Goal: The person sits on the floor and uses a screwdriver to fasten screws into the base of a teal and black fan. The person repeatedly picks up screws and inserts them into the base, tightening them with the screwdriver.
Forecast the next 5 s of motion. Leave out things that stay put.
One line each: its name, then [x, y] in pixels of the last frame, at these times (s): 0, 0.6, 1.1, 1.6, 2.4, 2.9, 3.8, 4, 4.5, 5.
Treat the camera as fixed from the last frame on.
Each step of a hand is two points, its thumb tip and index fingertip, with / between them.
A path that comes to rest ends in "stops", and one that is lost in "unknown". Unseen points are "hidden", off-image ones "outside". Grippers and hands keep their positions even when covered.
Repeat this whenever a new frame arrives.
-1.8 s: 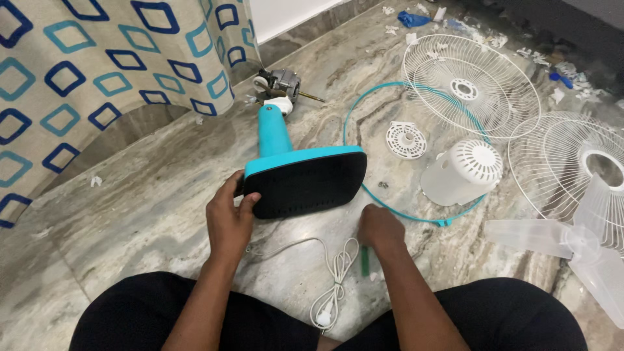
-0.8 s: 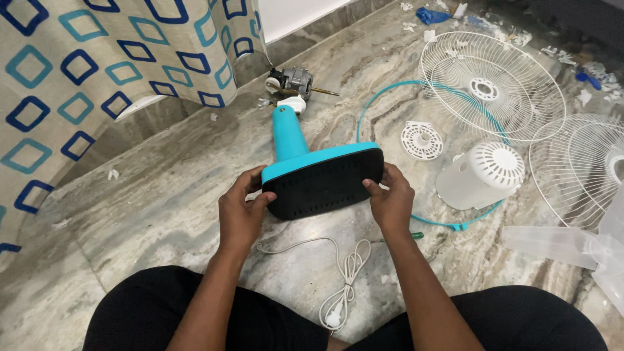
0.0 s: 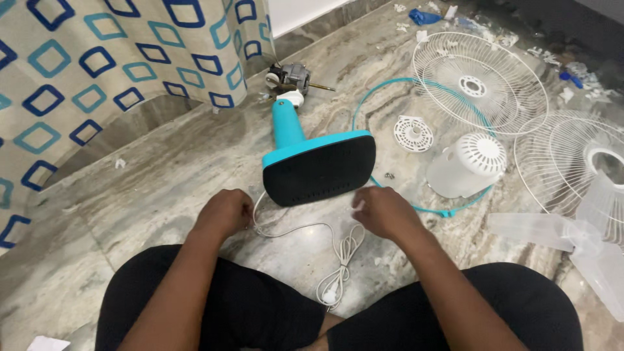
green screwdriver: hidden hidden [369, 228] [358, 201] [327, 219] [327, 220] [327, 195] stops
left hand: [248, 223]/[248, 218] [225, 209]/[228, 204] [233, 215]/[237, 205] [241, 197]/[238, 197] [247, 233]/[248, 224] [250, 221]/[244, 219] [302, 210]/[301, 207] [302, 210]/[300, 207] [306, 218]/[299, 203] [304, 214]/[302, 199]
right hand: [357, 217]/[359, 209] [390, 226]/[389, 218] [385, 217]/[382, 214] [361, 208]/[364, 205] [333, 223]/[332, 221] [333, 225]/[333, 222] [307, 207]/[305, 207] stops

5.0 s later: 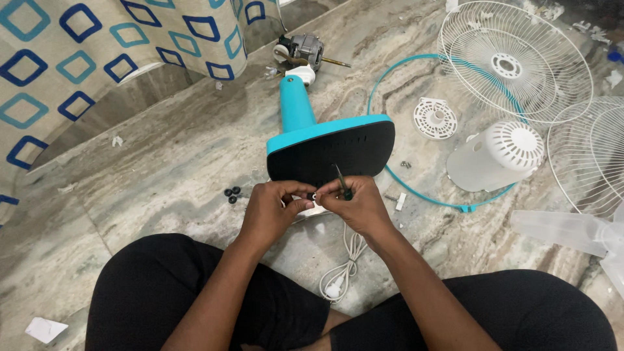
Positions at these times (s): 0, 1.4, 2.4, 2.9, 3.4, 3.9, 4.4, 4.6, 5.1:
right hand: [320, 198]/[317, 197] [317, 203]/[318, 195] [317, 201]/[318, 186] [317, 202]/[315, 191] [317, 206]/[330, 184] [315, 197]/[322, 182] [315, 198]/[321, 185] stops

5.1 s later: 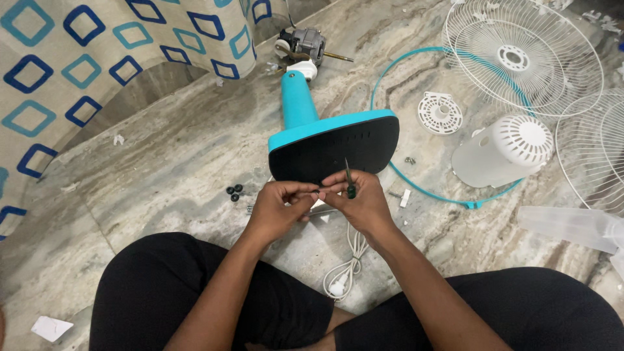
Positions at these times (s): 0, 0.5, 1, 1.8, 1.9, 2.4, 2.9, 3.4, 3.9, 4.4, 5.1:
green screwdriver: [349, 180] [350, 179] [347, 179] [345, 181] [345, 181] [333, 188] [343, 176] [342, 187] [338, 192] stops
small black rubber foot: [317, 193] [316, 187] [317, 188] [319, 192] [319, 192] [322, 195] [311, 190] stops
left hand: [316, 198]/[319, 190] [315, 196]/[316, 186] [319, 197]/[318, 189] [317, 195]/[318, 191] [317, 195]/[318, 191] [321, 198]/[323, 192] [313, 198]/[312, 184] [310, 197]/[307, 183] [307, 197]/[306, 183] [305, 196]/[304, 184] [306, 193]/[308, 181]
right hand: [319, 195]/[324, 185] [321, 191]/[323, 184] [320, 191]/[320, 187] [319, 197]/[320, 186] [321, 198]/[322, 181] [321, 199]/[337, 167] [330, 193]/[326, 171] [331, 192]/[332, 184] [330, 197]/[331, 192] stops

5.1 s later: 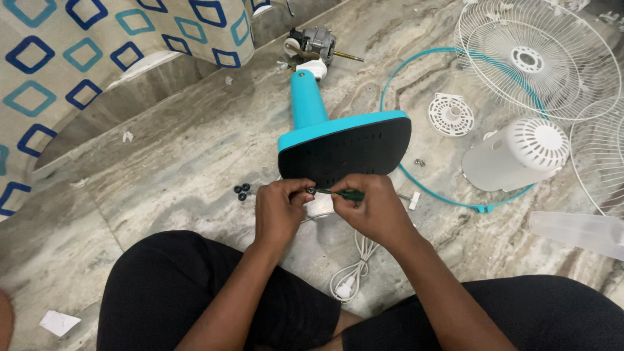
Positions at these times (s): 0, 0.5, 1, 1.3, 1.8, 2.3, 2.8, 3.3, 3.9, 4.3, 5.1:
green screwdriver: [339, 193] [339, 192] [331, 199] [349, 182] [333, 200] [330, 206] [330, 207] [334, 190] [346, 182] [350, 178] [344, 182]
small black rubber foot: [310, 190] [304, 185] [305, 186] [294, 183] hidden hidden hidden hidden [313, 186] stops
small silver screw: hidden hidden hidden hidden hidden hidden hidden [265, 185] [301, 184] [322, 183] hidden
left hand: [309, 194]/[312, 182] [305, 192]/[302, 176] [305, 190]/[308, 176] [294, 186]/[292, 177] [247, 186]/[239, 190] [245, 200]/[245, 202] [241, 201]/[241, 201] [286, 188]/[284, 184] [312, 194]/[308, 181] [310, 183]/[314, 184] [313, 186]/[320, 185]
right hand: [334, 201]/[333, 197] [335, 195]/[335, 188] [328, 206]/[332, 200] [345, 187]/[349, 181] [330, 208]/[326, 205] [331, 216]/[326, 210] [331, 216]/[326, 210] [311, 195]/[313, 200] [321, 189]/[318, 187] [322, 188]/[324, 184] [315, 193]/[319, 191]

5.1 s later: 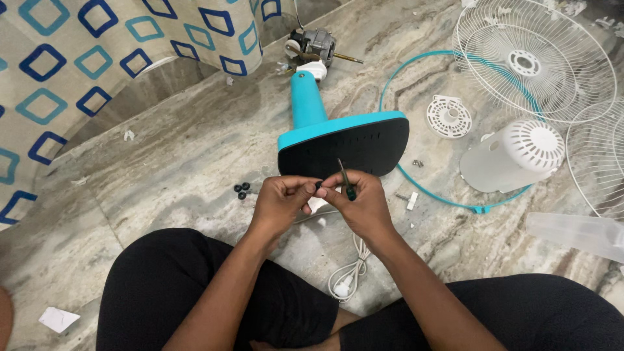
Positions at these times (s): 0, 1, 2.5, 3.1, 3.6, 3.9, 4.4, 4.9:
teal and black fan base with motor: [334, 134] [336, 134] [349, 137] stops
green screwdriver: [346, 181] [346, 181] [348, 164] [348, 164] [344, 165] [342, 205] [337, 201] [336, 199]
small black rubber foot: [319, 185] [322, 185] [312, 168] stops
left hand: [316, 185]/[322, 184] [292, 159]/[282, 130] [312, 173]/[304, 144] stops
right hand: [318, 192]/[322, 190] [320, 191]/[324, 184] [316, 170]/[328, 170] [316, 170]/[327, 174] [334, 188]/[338, 160] [341, 214]/[347, 200] [337, 208]/[341, 202] [337, 208]/[337, 201]

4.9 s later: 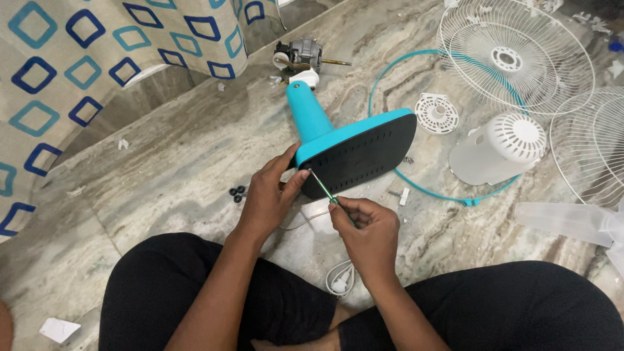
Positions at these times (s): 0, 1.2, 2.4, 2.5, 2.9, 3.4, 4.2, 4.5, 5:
right hand: [332, 207]/[333, 200] [331, 206]/[333, 200] [331, 207]/[335, 199] [332, 208]/[336, 199] [332, 207]/[336, 198] [329, 207]/[333, 198] [331, 204]/[336, 194] [328, 198]/[331, 198] [320, 204]/[328, 203]

